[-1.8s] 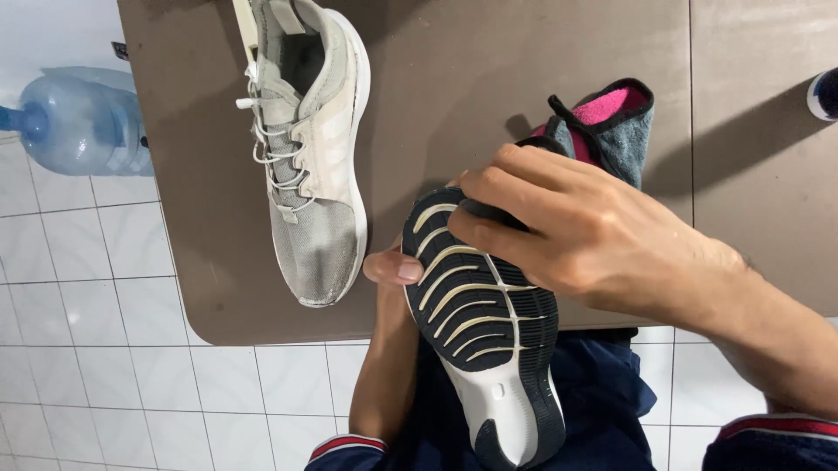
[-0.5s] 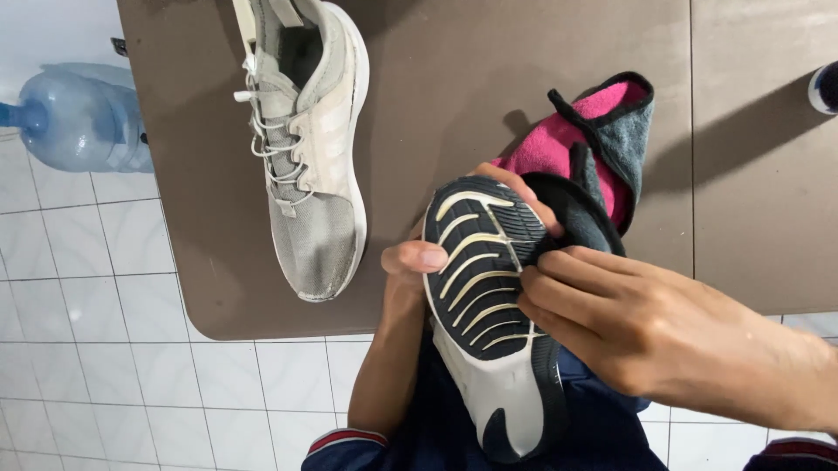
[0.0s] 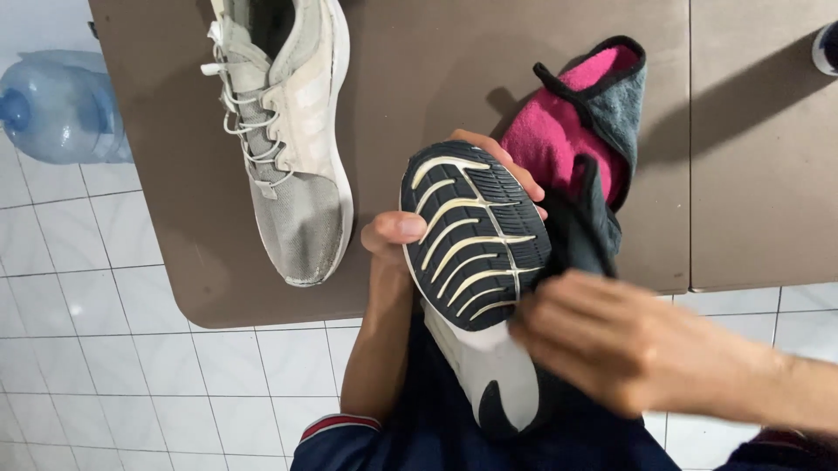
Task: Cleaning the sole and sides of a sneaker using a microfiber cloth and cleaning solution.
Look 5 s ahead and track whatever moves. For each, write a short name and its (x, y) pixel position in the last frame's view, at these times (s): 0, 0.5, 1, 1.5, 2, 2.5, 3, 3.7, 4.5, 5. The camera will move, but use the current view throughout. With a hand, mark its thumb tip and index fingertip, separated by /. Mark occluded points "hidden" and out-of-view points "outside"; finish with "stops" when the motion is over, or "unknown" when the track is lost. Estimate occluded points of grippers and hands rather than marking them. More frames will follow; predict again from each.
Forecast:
white sneaker with black tread: (482, 285) (488, 291) (497, 284) (443, 252) (413, 240) (403, 238) (384, 236) (373, 230) (386, 234) (431, 257)
gray and pink microfiber cloth: (583, 164) (591, 156) (589, 158) (685, 149) (581, 168) (515, 126) (518, 122) (492, 114) (467, 153) (509, 65)
left hand: (414, 231)/(451, 219) (426, 227)/(506, 166) (446, 195)/(495, 141) (374, 130)/(455, 74) (347, 96)/(423, 70) (338, 88)/(412, 85) (330, 82)/(403, 104) (331, 80)/(397, 114) (346, 85)/(400, 101) (373, 116)/(397, 115)
right hand: (528, 355)/(517, 333) (612, 213)/(587, 226) (647, 209)/(601, 215) (823, 102)/(825, 87) (578, 204)/(631, 176) (489, 201)/(483, 210) (448, 224)/(454, 222) (384, 228)/(390, 229) (423, 84)/(435, 84) (397, 147)/(400, 145)

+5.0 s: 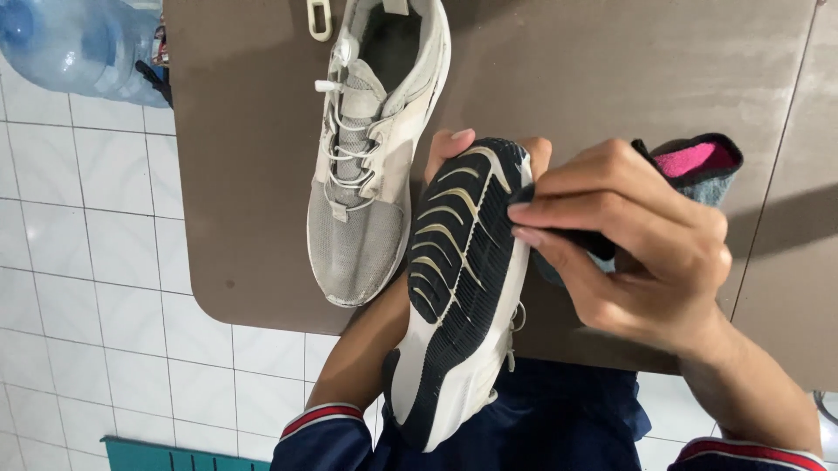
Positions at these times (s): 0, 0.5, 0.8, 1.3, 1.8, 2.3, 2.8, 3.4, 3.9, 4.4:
white sneaker with black tread: (463, 290) (457, 288) (493, 277) (530, 286) (526, 291) (523, 302) (523, 303) (531, 304) (532, 309) (527, 313)
gray and pink microfiber cloth: (674, 183) (620, 243) (645, 236) (660, 238) (646, 222) (638, 211) (644, 216) (653, 211) (655, 214) (655, 222)
left hand: (433, 137)/(458, 142) (472, 141)/(496, 135) (468, 139)/(482, 131) (478, 116)/(521, 118) (481, 122)/(524, 143) (489, 128)/(534, 150) (491, 136)/(530, 160) (494, 154)/(529, 178) (508, 160)/(542, 185) (503, 163)/(539, 188)
right hand: (513, 219)/(524, 223) (484, 375)/(476, 362) (707, 316)/(661, 319) (682, 265)/(736, 253) (638, 248)/(656, 246) (636, 235)/(625, 243) (604, 260)/(632, 230) (613, 273)/(631, 225) (592, 281)/(591, 247) (628, 299)/(620, 296)

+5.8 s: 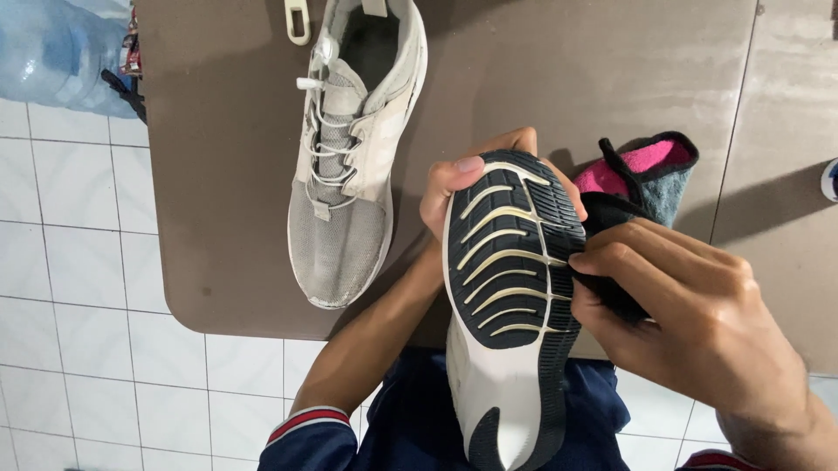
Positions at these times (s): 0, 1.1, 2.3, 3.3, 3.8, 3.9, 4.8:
white sneaker with black tread: (513, 309) (496, 308) (516, 310) (518, 314) (516, 317) (514, 317) (522, 316)
gray and pink microfiber cloth: (626, 207) (643, 233) (635, 209) stops
left hand: (487, 164)/(528, 189) (488, 154)/(544, 184) (501, 166)/(572, 191) (510, 170)/(578, 196) (509, 177)/(578, 203) (509, 182)/(576, 203) (512, 190)/(576, 204)
right hand: (574, 274)/(584, 274) (754, 192)/(758, 174) (592, 268)/(600, 255) (573, 274)/(591, 283) (567, 278)/(575, 282) (559, 285)/(569, 280) (592, 290)/(585, 288)

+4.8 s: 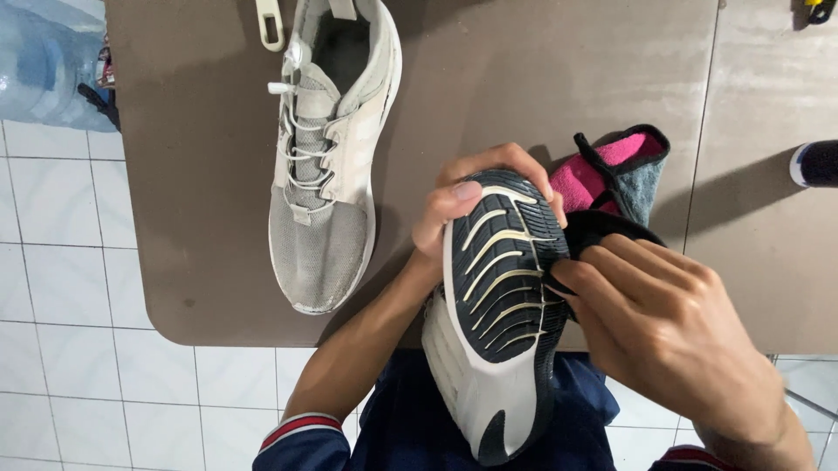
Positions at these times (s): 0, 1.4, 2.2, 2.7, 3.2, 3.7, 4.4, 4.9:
white sneaker with black tread: (499, 314) (501, 319) (501, 325) (512, 324) (510, 324) (508, 329) (513, 331) (514, 333)
gray and pink microfiber cloth: (608, 209) (607, 216) (615, 207) (617, 222) (616, 218) (616, 221) (618, 223) (623, 227)
left hand: (482, 189)/(547, 201) (474, 185)/(543, 201) (483, 193)/(550, 210) (494, 195)/(558, 213) (494, 191)/(558, 211) (495, 196)/(561, 213) (505, 206)/(564, 219) (499, 200)/(564, 217)
right hand: (568, 284)/(562, 283) (566, 279)/(567, 280) (534, 281)/(537, 282) (583, 287)/(585, 287) (569, 277)/(569, 289) (565, 280)/(581, 302) (565, 299)/(582, 307) (578, 291)/(588, 298)

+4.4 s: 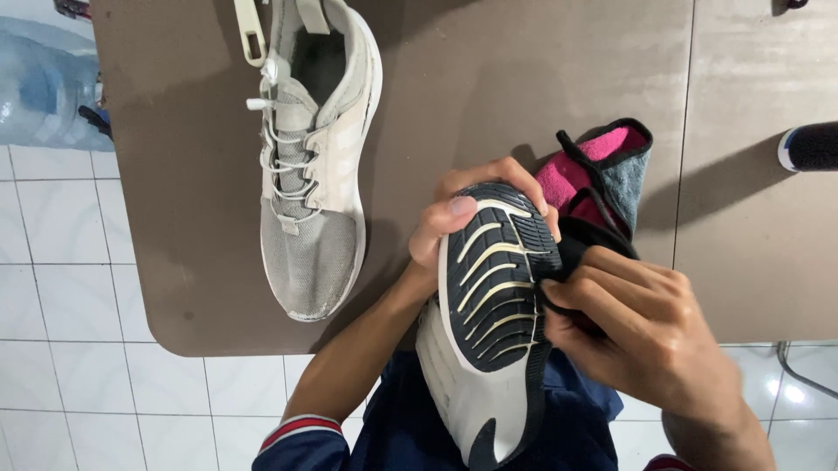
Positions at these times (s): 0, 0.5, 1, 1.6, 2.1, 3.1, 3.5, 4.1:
white sneaker with black tread: (490, 324) (491, 326) (496, 330) (497, 333) (513, 301) (533, 207) (559, 213) (584, 223)
gray and pink microfiber cloth: (592, 212) (596, 215) (604, 214) (610, 220) (638, 184) (676, 221) (677, 246) (696, 252)
left hand: (473, 201)/(537, 210) (469, 195)/(537, 209) (470, 192)/(535, 205) (469, 178)/(534, 206) (512, 203)/(573, 170) outside outside outside
right hand: (544, 290)/(561, 297) (556, 282)/(567, 288) (542, 287)/(552, 286) (549, 292)/(554, 286) (573, 269)/(579, 257) (680, 47)/(693, 18) (663, 26)/(660, 15) (663, 88)/(682, 84)

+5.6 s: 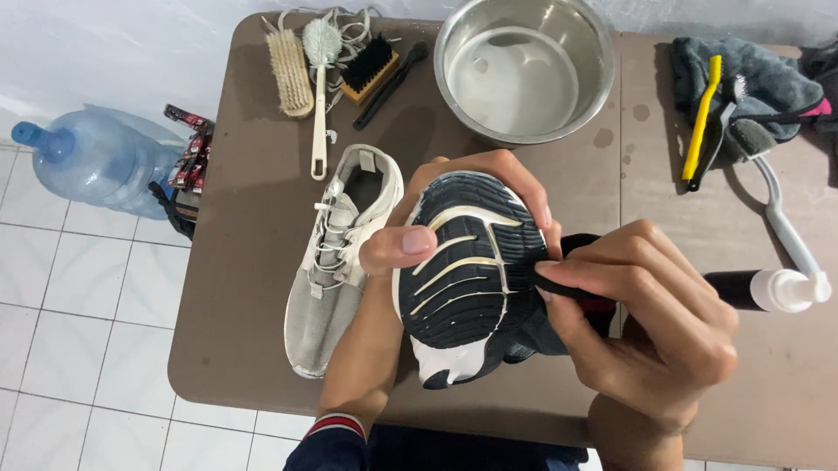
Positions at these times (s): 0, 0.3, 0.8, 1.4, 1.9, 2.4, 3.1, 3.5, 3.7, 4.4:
white sneaker with black tread: (466, 277) (473, 278) (486, 278) (485, 275) (504, 277) (511, 286) (514, 284) (511, 287) (511, 289) (504, 281)
gray and pink microfiber cloth: (550, 321) (543, 321) (554, 320) (523, 335) (566, 303) (583, 302) (559, 316) (578, 300) (539, 328) (558, 307)
left hand: (441, 239)/(524, 209) (466, 249)/(537, 217) (474, 239)/(552, 226) (505, 222)/(569, 221) (528, 227)/(576, 219) (542, 210)/(588, 233) (565, 203)/(593, 238) (556, 189)/(589, 226) (551, 179)/(577, 222) (548, 189)/(565, 180)
right hand: (547, 268)/(550, 269) (531, 263)/(533, 270) (548, 278)/(555, 277) (501, 275)/(498, 278) (579, 213)/(574, 226) (586, 232)/(596, 235) (524, 318)/(511, 319) (572, 233)/(587, 234) (540, 292)/(543, 296) (551, 270)/(565, 270)

